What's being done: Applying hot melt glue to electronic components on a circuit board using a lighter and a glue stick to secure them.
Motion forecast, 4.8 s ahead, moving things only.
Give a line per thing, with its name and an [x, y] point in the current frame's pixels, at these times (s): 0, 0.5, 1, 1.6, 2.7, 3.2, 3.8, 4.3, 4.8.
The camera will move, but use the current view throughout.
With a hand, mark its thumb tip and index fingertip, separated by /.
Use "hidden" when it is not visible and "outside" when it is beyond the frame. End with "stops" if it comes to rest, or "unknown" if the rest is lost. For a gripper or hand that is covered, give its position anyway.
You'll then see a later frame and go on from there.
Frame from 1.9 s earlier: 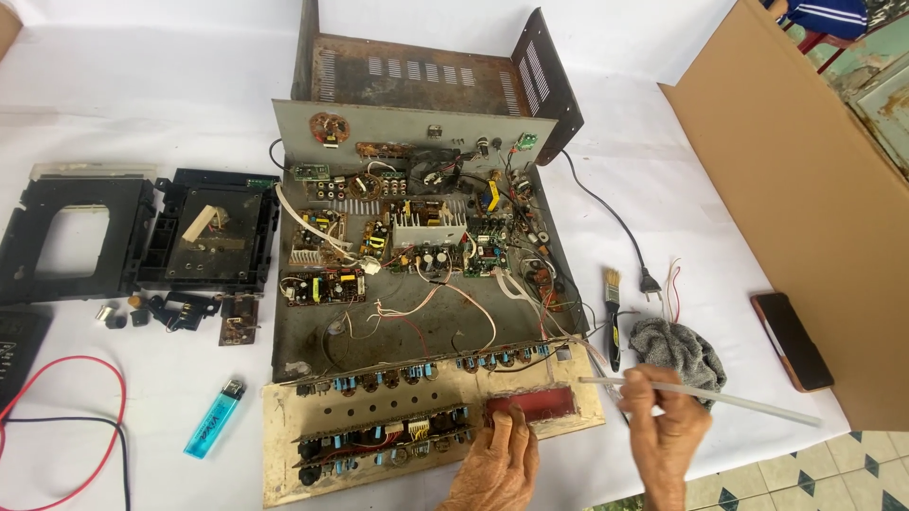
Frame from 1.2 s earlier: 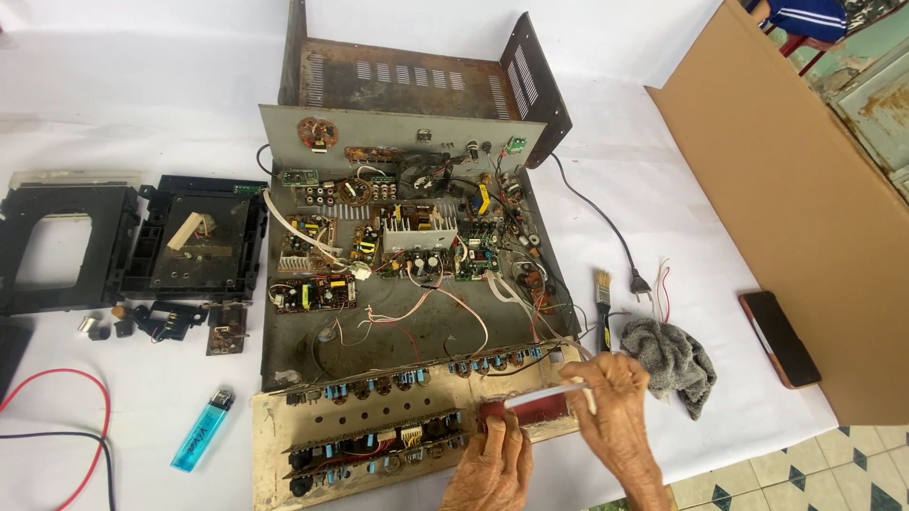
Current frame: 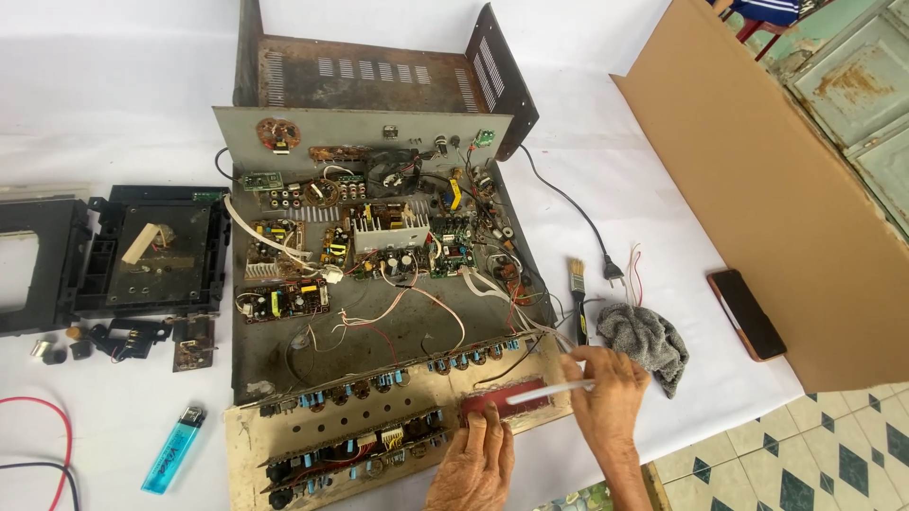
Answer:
translucent hot glue stick: [571, 386] [648, 423] [617, 406] [591, 370] [621, 359] [641, 404] [675, 389] [619, 361] [548, 371]
left hand: [494, 464]/[509, 425] [502, 461]/[509, 424] [506, 452]/[510, 422] [505, 447]/[506, 422] [503, 457]/[506, 423] [514, 451]/[508, 425] [521, 463]/[509, 443] [460, 421]/[445, 382] [450, 384]/[448, 394]
right hand: [568, 361]/[574, 361] [604, 387]/[573, 395] [541, 392]/[532, 380] [537, 370]/[537, 372] [580, 362]/[582, 364] [574, 379]/[566, 371] [640, 367]/[625, 359] [593, 357]/[573, 353] [531, 383]/[510, 398]

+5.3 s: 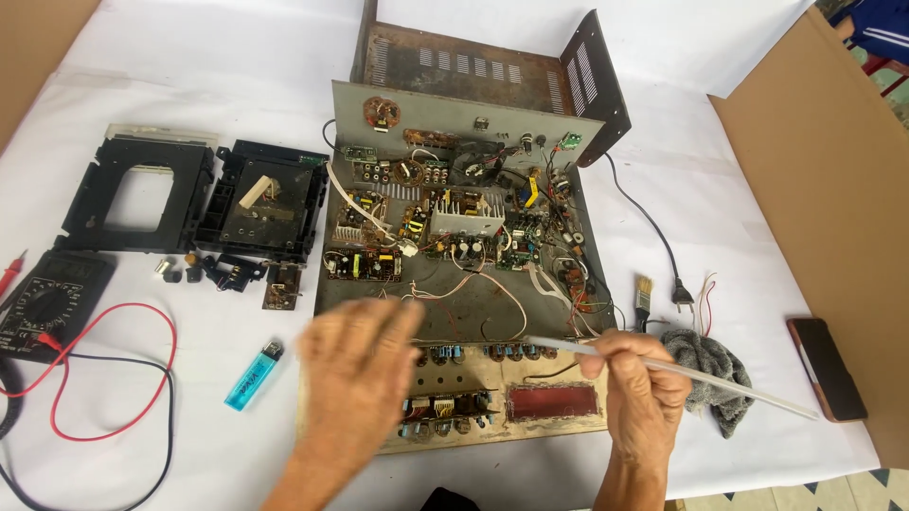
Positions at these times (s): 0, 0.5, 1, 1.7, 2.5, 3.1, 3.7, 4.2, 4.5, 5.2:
translucent hot glue stick: [673, 369] [707, 384] [676, 382] [637, 413] [681, 417] [696, 400] [734, 365] [602, 270] [571, 263] [594, 256]
left hand: [404, 344]/[415, 308] [333, 363]/[321, 328] [326, 382]/[307, 340] [330, 466]/[300, 390] [324, 455]/[298, 404] [325, 454]/[293, 397] [325, 452]/[289, 392] [319, 462]/[293, 394] [298, 461]/[291, 396] [292, 445]/[294, 390]
right hand: [620, 359]/[602, 347] [702, 358]/[687, 347] [663, 361]/[659, 340] [628, 393]/[625, 368] [675, 403]/[667, 378] [695, 393]/[679, 369] [665, 329]/[650, 321] [554, 275]/[544, 297] [549, 270]/[554, 282] [567, 260]/[585, 287]

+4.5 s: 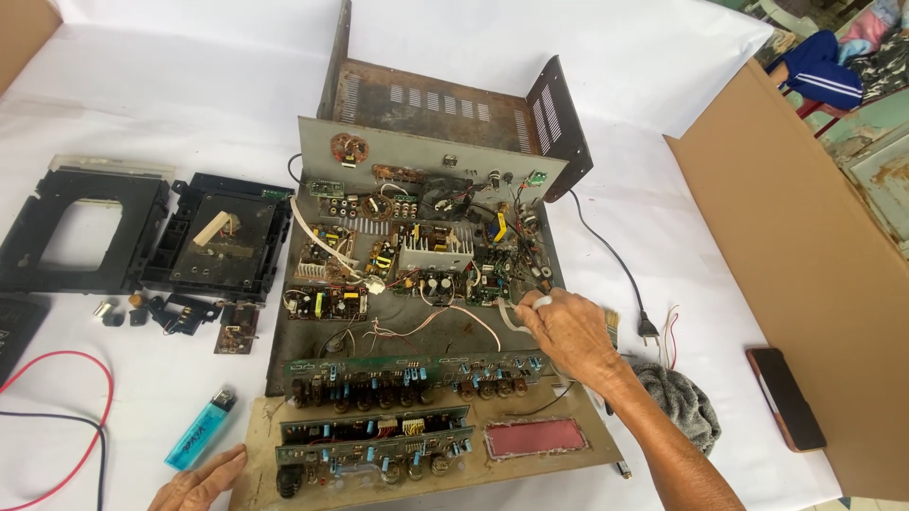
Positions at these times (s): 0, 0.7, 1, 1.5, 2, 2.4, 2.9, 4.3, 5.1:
translucent hot glue stick: [543, 302] [565, 295] [613, 304] [519, 316] [549, 307] [640, 333] [547, 440] [532, 472] [594, 472]
amplifier front panel with circuit boards: [425, 437] [428, 426] [428, 428] [424, 423] [425, 411] [425, 407] [423, 409] stops
left hand: outside/[249, 447] [245, 510]/[251, 445] [236, 494]/[256, 443] [216, 482]/[248, 438] [267, 471]/[255, 412] [264, 464]/[252, 407] [263, 469]/[250, 408] [257, 474]/[249, 409] [255, 477]/[249, 410]
right hand: [521, 309]/[526, 321] [538, 299]/[557, 325] [561, 303]/[555, 331] [513, 304]/[520, 305] [523, 305]/[526, 305] [571, 317]/[553, 316] [512, 433]/[502, 418] [437, 460]/[441, 442] [505, 450]/[514, 442]

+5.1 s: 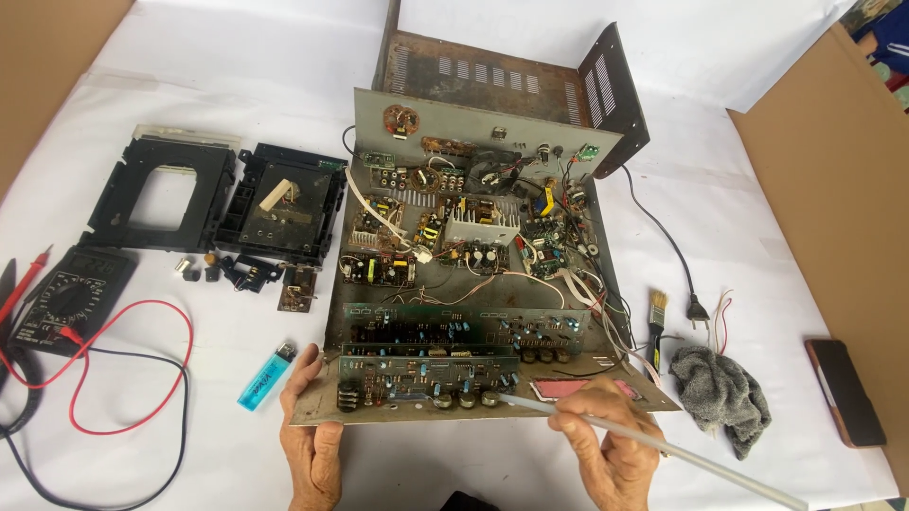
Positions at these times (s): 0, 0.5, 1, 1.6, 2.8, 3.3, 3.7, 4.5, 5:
translucent hot glue stick: [650, 441] [650, 429] [640, 433] [647, 426] [649, 410] [639, 412] [616, 408] [662, 400] [545, 392]
right hand: [560, 415]/[568, 408] [569, 407]/[581, 403] [566, 408]/[569, 408] [576, 403]/[580, 403] [567, 383]/[571, 380] [552, 387]/[566, 386] [541, 387]/[551, 385] [580, 382]/[582, 378] [464, 396]/[457, 398]

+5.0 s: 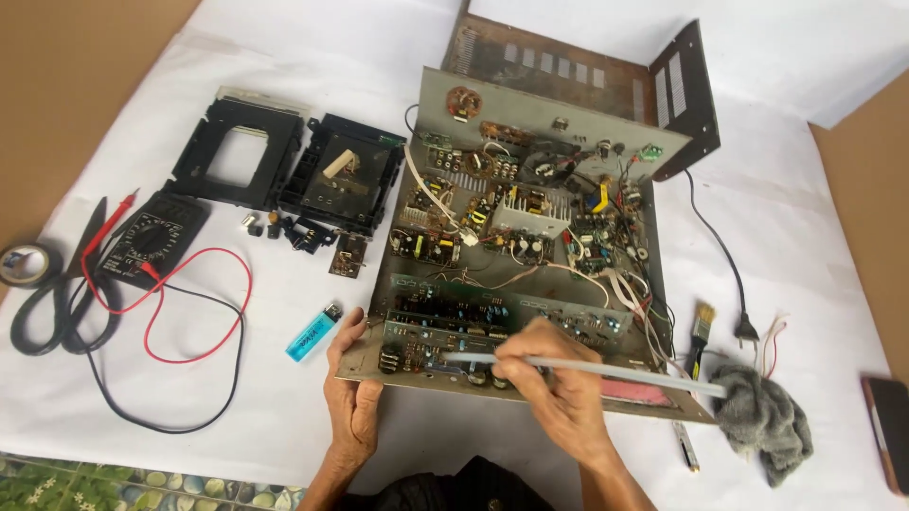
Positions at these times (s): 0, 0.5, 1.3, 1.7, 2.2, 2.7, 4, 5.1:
translucent hot glue stick: [585, 368] [529, 389] [543, 384] [553, 380] [557, 373] [567, 372] [529, 376] [671, 407]
left hand: [370, 379]/[364, 324] [372, 379]/[365, 325] [372, 381]/[366, 326] [372, 382]/[366, 326] [371, 384]/[366, 328] [372, 384]/[366, 327] [372, 385]/[367, 328] [377, 357]/[366, 318]
right hand: [504, 360]/[497, 362] [458, 374]/[455, 369] [461, 366]/[461, 364] [479, 367]/[478, 368] [483, 363]/[484, 363] [492, 362]/[494, 366] [452, 361]/[450, 357] [596, 375]/[590, 365]

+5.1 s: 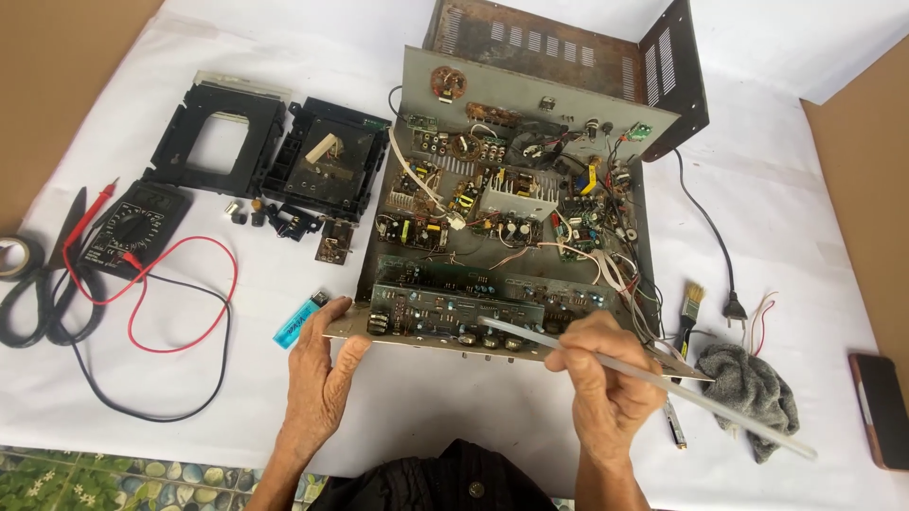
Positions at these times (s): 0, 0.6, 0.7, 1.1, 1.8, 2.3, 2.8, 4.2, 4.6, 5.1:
translucent hot glue stick: [646, 378] [678, 384] [677, 379] [685, 373] [802, 439] [823, 498] [668, 420] [637, 419] [642, 417] [631, 408]
amplifier front panel with circuit boards: [513, 335] [508, 328] [507, 327] [505, 329] [487, 357] [480, 364] [480, 369] [475, 372] [474, 373] [483, 373]
left hand: [358, 339]/[349, 301] [357, 329]/[352, 299] [357, 330]/[352, 300] [355, 333]/[351, 299] [353, 390]/[332, 339] [349, 401]/[333, 345] [352, 398]/[328, 343] stops
right hand: [573, 348]/[568, 339] [641, 340]/[632, 321] [641, 337]/[632, 320] [656, 332]/[647, 310] [801, 439]/[795, 419] [798, 448]/[771, 428] [664, 426]/[664, 400] [628, 424]/[643, 418] [633, 422]/[647, 413] [633, 422]/[644, 406]

